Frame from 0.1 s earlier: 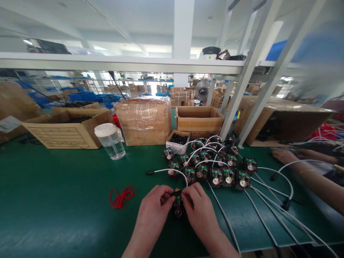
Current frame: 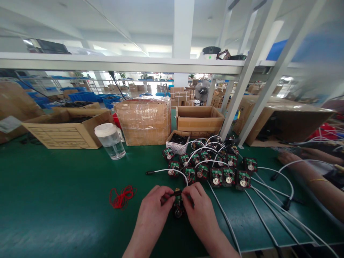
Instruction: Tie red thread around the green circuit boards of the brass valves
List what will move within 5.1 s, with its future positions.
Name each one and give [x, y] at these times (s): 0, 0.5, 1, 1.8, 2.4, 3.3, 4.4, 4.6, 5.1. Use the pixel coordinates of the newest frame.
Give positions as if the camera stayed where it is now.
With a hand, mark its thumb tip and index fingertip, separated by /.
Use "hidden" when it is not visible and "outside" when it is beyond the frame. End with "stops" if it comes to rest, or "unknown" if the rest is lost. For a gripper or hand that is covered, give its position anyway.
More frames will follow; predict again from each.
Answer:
left hand: [173, 197]/[175, 196] [171, 196]/[173, 197] [172, 196]/[174, 197] [170, 198]/[171, 195] [173, 206]/[174, 199] [192, 225]/[199, 218] [186, 224]/[188, 215] [185, 215]/[186, 217] [184, 214]/[186, 214]
right hand: [186, 194]/[183, 197] [185, 192]/[184, 193] [185, 194]/[184, 192] [189, 190]/[185, 193] [192, 195]/[188, 197] [192, 212]/[191, 223] [192, 209]/[191, 207] [189, 209]/[189, 207] [189, 209]/[188, 207]

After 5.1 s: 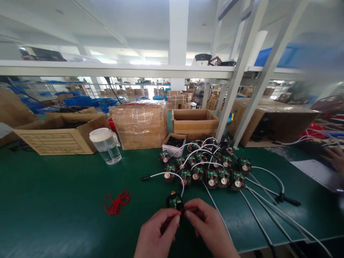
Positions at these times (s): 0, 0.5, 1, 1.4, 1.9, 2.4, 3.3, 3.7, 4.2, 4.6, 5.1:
left hand: [179, 216]/[182, 217] [177, 214]/[179, 213] [172, 210]/[171, 211] [170, 205]/[170, 206] [168, 203]/[169, 207] [167, 206]/[168, 208] [166, 199]/[168, 202] [166, 199]/[169, 201] [168, 199]/[169, 201] stops
right hand: [184, 212]/[184, 210] [185, 206]/[181, 208] [181, 203]/[177, 204] [180, 201]/[175, 202] [182, 199]/[179, 201] [182, 198]/[179, 200] [182, 199]/[179, 196] [182, 198]/[179, 195] [183, 198]/[179, 196] [176, 198]/[176, 196] [178, 195]/[178, 196]

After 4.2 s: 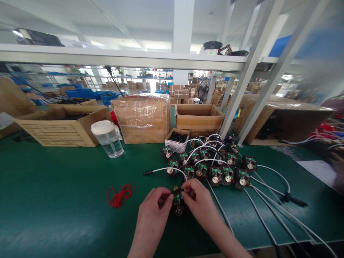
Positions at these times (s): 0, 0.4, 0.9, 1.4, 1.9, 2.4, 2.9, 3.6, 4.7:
left hand: [171, 195]/[172, 197] [171, 194]/[172, 198] [173, 194]/[172, 198] [172, 197]/[172, 197] [171, 204]/[171, 196] [173, 214]/[169, 195] [176, 214]/[169, 195] [176, 214]/[169, 194] [170, 216]/[170, 193]
right hand: [186, 194]/[183, 192] [180, 194]/[179, 192] [181, 191]/[181, 192] [184, 192]/[180, 192] [187, 198]/[180, 190] [193, 213]/[180, 190] [190, 216]/[179, 191] [191, 210]/[179, 190] [188, 197]/[178, 191]

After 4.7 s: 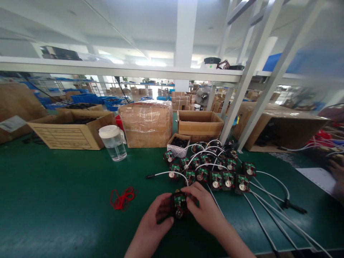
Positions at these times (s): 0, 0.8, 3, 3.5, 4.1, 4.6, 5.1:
left hand: [172, 218]/[172, 196] [173, 197]/[177, 196] unknown
right hand: [189, 200]/[180, 194] [184, 195]/[179, 195] [173, 142]/[176, 140] [178, 136]/[178, 136] [198, 197]/[195, 195] [191, 205]/[190, 203] [190, 208]/[189, 205]

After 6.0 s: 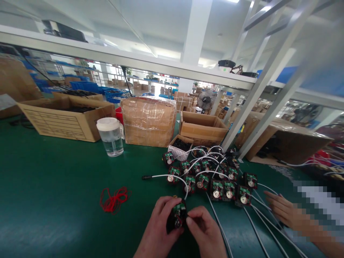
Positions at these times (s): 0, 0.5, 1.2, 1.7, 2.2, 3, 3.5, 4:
brass valve with green circuit board and white cable: [179, 214] [178, 214] [178, 214] [177, 216] [178, 216] [178, 215] [193, 211] [261, 205]
right hand: [187, 217]/[188, 219] [184, 215]/[185, 219] [183, 216]/[184, 221] [184, 216]/[186, 222] [188, 217]/[187, 221] [187, 197]/[185, 206] [188, 196]/[181, 182] [264, 162]/[255, 156]

